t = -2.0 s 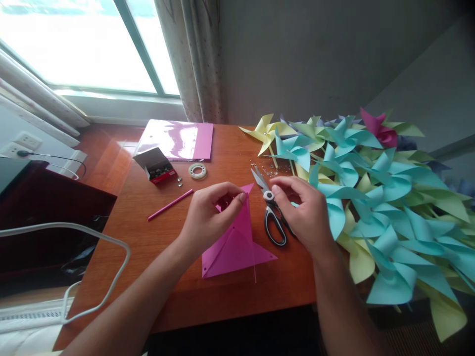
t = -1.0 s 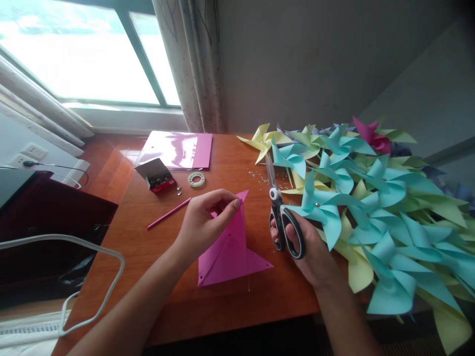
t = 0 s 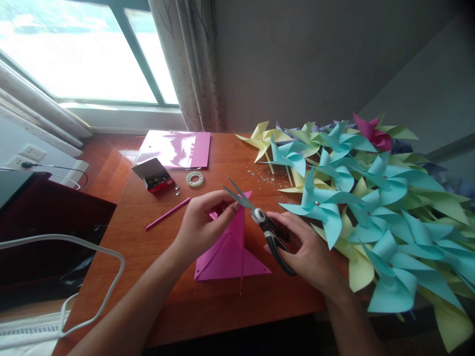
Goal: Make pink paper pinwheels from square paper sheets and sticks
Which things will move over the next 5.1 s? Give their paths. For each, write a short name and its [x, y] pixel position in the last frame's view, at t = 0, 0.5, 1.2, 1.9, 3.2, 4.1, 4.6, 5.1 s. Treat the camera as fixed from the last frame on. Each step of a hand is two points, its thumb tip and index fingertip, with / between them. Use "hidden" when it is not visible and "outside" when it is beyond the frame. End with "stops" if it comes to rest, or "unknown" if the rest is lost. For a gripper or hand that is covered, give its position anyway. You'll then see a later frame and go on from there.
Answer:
pink square pinwheel paper: [227, 247] [227, 247] [226, 249] [229, 249] [226, 247] [230, 244] [231, 247] [242, 222]
black and white scissors: [263, 221] [266, 223] [269, 225] [285, 208] [271, 212] [272, 258] stops
left hand: [242, 207]/[246, 206] [239, 210]/[248, 208] [244, 211]/[247, 214] [247, 210]/[242, 215] [244, 208]/[239, 215] [242, 209]/[243, 209] [238, 201]/[238, 204] [207, 179]/[207, 176]
right hand: [268, 242]/[265, 217] [273, 243]/[269, 218] [275, 244]/[272, 221] [299, 220]/[279, 218] [276, 232]/[282, 211] [245, 210]/[244, 210] [249, 211]/[248, 211] [269, 200]/[271, 198]

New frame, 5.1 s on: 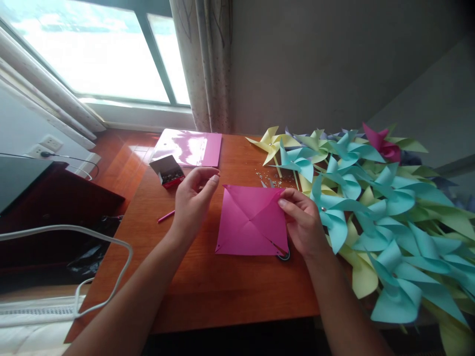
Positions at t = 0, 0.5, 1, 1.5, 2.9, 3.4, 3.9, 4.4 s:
small metal pin: [189, 190] [189, 190] [189, 190] [189, 190] [189, 190] [189, 190] [188, 188] [198, 182]
left hand: [221, 178]/[220, 175] [230, 181]/[223, 174] [227, 181]/[222, 180] [226, 180]/[221, 178] [225, 181]/[222, 177] [187, 172]/[186, 174] [198, 191]/[189, 191] [202, 183]/[201, 185]
right hand: [279, 201]/[280, 200] [289, 200]/[288, 197] [281, 197]/[283, 192] [279, 191]/[280, 191] [270, 197]/[271, 198] stops

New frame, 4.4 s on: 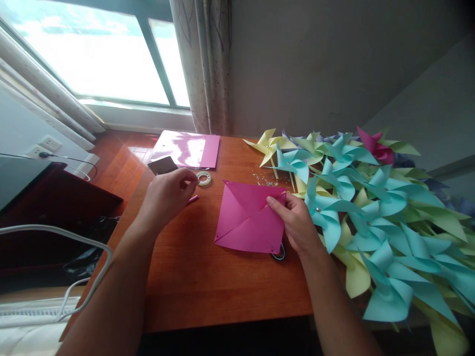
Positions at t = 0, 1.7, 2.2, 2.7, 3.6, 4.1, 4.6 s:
pink square pinwheel paper: [251, 218] [252, 220] [253, 220] [253, 219] [256, 217] [252, 212] [236, 198]
small metal pin: [196, 183] hidden [255, 219] [256, 218] [260, 214] [254, 211] [242, 196]
right hand: [268, 197]/[268, 199] [271, 195]/[271, 195] [271, 195]/[271, 196] [271, 194]/[271, 196] [274, 192]/[274, 194] [280, 192]/[281, 184] [235, 231]/[228, 223]

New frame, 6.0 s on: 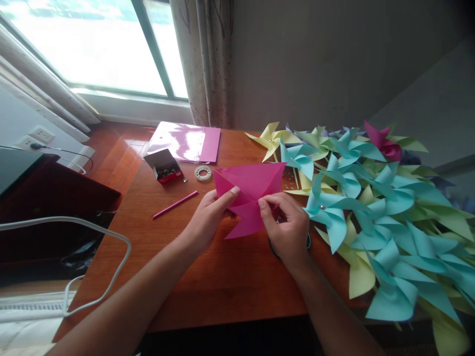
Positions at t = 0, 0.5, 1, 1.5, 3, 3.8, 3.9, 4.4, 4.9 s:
pink square pinwheel paper: [249, 198] [248, 201] [249, 201] [250, 201] [237, 189] [246, 196] stops
left hand: [243, 189]/[240, 203] [246, 190]/[245, 206] [263, 212]/[254, 195] [258, 206]/[247, 195] [236, 192]/[230, 182] [250, 203]/[242, 200] stops
right hand: [263, 201]/[260, 206] [264, 200]/[261, 205] [264, 201]/[260, 204] [259, 205]/[256, 209] [260, 220]/[249, 220] [255, 208]/[252, 209] stops

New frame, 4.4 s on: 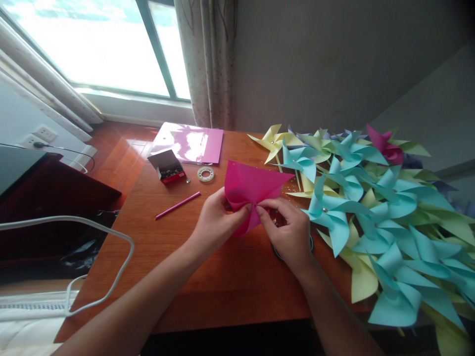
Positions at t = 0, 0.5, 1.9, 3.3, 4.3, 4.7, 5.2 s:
right hand: [261, 208]/[258, 210] [260, 208]/[257, 211] [292, 191]/[293, 189] [264, 211]/[252, 206] [263, 209]/[252, 204] [263, 210]/[251, 205] [268, 207]/[258, 201]

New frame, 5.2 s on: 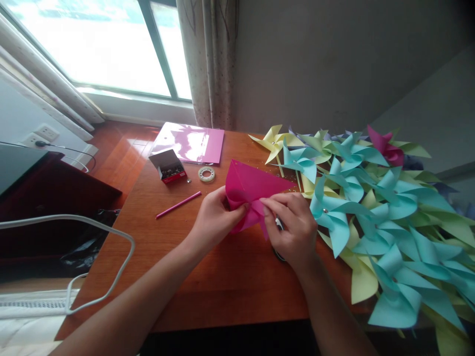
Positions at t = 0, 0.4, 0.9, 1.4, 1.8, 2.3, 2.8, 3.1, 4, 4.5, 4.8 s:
pink square pinwheel paper: [251, 198] [250, 204] [250, 203] [247, 200] [246, 200] [243, 197] [243, 195] [240, 193] [243, 197] stops
left hand: [251, 209]/[247, 202] [250, 213]/[252, 207] [247, 209]/[247, 206] [253, 203]/[246, 198] [256, 201]/[248, 195] [251, 199]/[242, 193] [245, 198]/[241, 190] [242, 197]/[238, 190] [248, 201]/[241, 193] [248, 198]/[244, 191] [247, 203]/[245, 191]
right hand: [268, 207]/[259, 201] [260, 178]/[257, 162] [257, 181]/[253, 183] [251, 198]/[251, 196] [252, 197]/[250, 196] [256, 195]/[250, 198] [268, 187]/[262, 187] [265, 190]/[269, 189] [253, 195]/[251, 197] [255, 197]/[255, 191] [249, 200]/[249, 195]

